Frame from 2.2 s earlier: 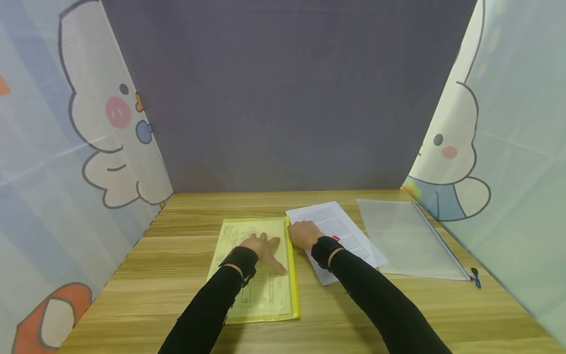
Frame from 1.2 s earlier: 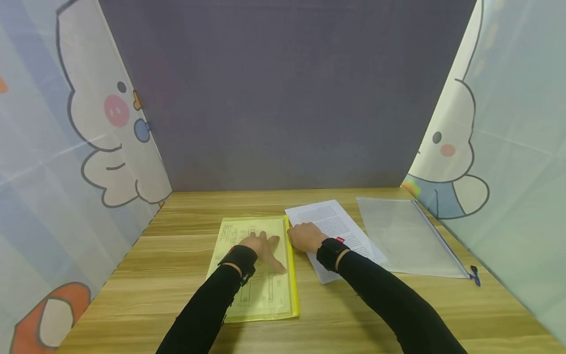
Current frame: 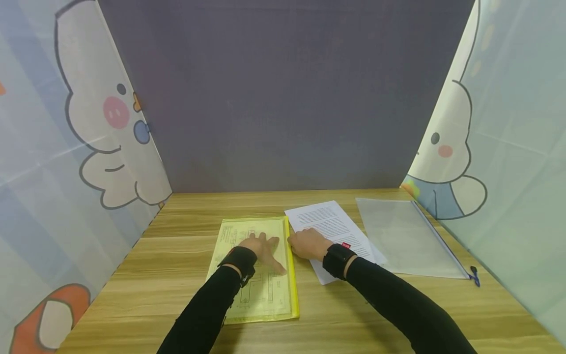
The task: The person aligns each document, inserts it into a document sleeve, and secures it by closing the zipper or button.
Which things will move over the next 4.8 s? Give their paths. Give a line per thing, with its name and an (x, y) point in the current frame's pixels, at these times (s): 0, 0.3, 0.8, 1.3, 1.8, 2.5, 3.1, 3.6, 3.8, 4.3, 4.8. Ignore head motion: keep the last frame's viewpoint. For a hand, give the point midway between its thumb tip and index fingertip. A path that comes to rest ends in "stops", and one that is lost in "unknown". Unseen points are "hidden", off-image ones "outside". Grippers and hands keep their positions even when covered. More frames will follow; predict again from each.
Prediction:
right hand: (294, 252) (294, 252) (294, 255) (294, 258) (294, 260) (295, 262) (294, 263) (294, 266) (294, 267) (295, 272) (296, 274)

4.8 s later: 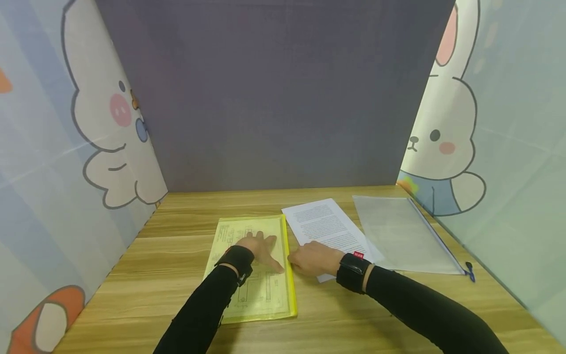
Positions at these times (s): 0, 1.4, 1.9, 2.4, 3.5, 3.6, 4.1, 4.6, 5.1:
yellow zipper document sleeve: (251, 266) (251, 267) (251, 268) (252, 266) (253, 242) stops
left hand: (277, 258) (277, 257) (277, 257) (282, 272) (281, 264) (281, 261) unknown
right hand: (295, 272) (297, 280) (298, 286) (296, 286) (294, 263) (294, 260) (292, 259) (293, 264) (294, 270)

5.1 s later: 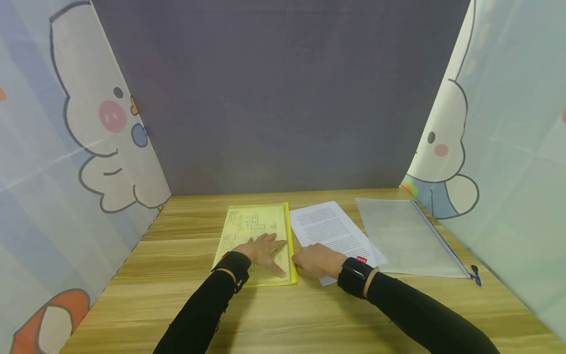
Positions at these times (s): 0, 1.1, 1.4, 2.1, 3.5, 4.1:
yellow zipper document sleeve: (256, 243) (255, 243) (256, 243) (256, 242) (247, 244) (243, 244)
right hand: (299, 274) (301, 285) (302, 288) (302, 293) (292, 292) (329, 257)

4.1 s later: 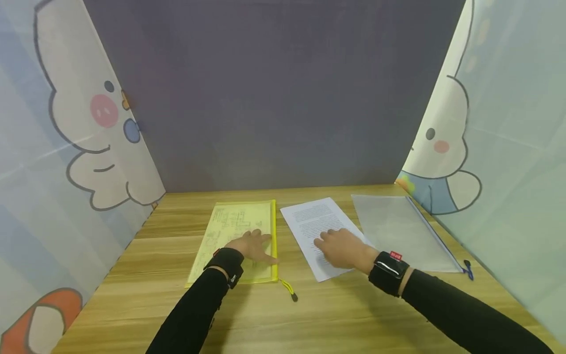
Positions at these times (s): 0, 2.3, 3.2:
clear document sleeve with blue zipper: (402, 231) (386, 226) (336, 205)
right hand: (325, 254) (421, 219) (364, 195)

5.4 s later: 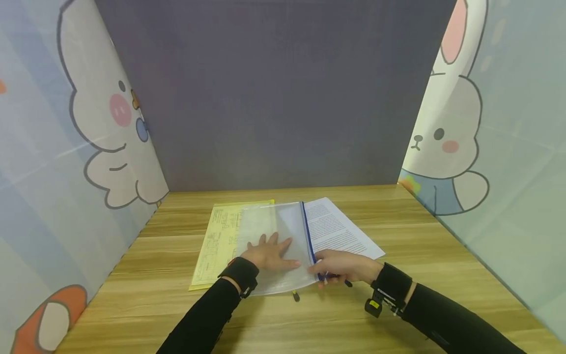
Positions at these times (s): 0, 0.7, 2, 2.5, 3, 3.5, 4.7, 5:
right hand: (309, 278) (325, 296) (325, 295) (323, 292) (321, 286) (319, 281) (317, 275) (318, 274)

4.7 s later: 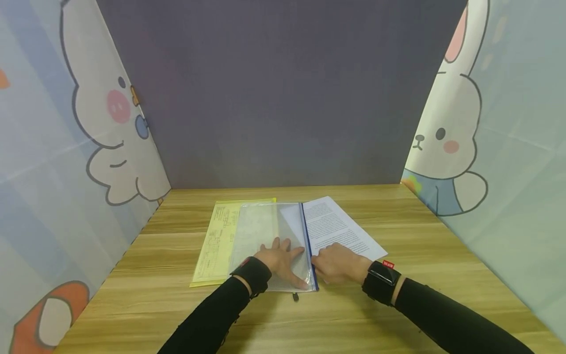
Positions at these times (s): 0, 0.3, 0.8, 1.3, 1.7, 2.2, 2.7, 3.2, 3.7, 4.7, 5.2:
right hand: (319, 275) (319, 273) (318, 269) (318, 265) (317, 260) (315, 257) (314, 254) (314, 250) (313, 245) (311, 240) (311, 240)

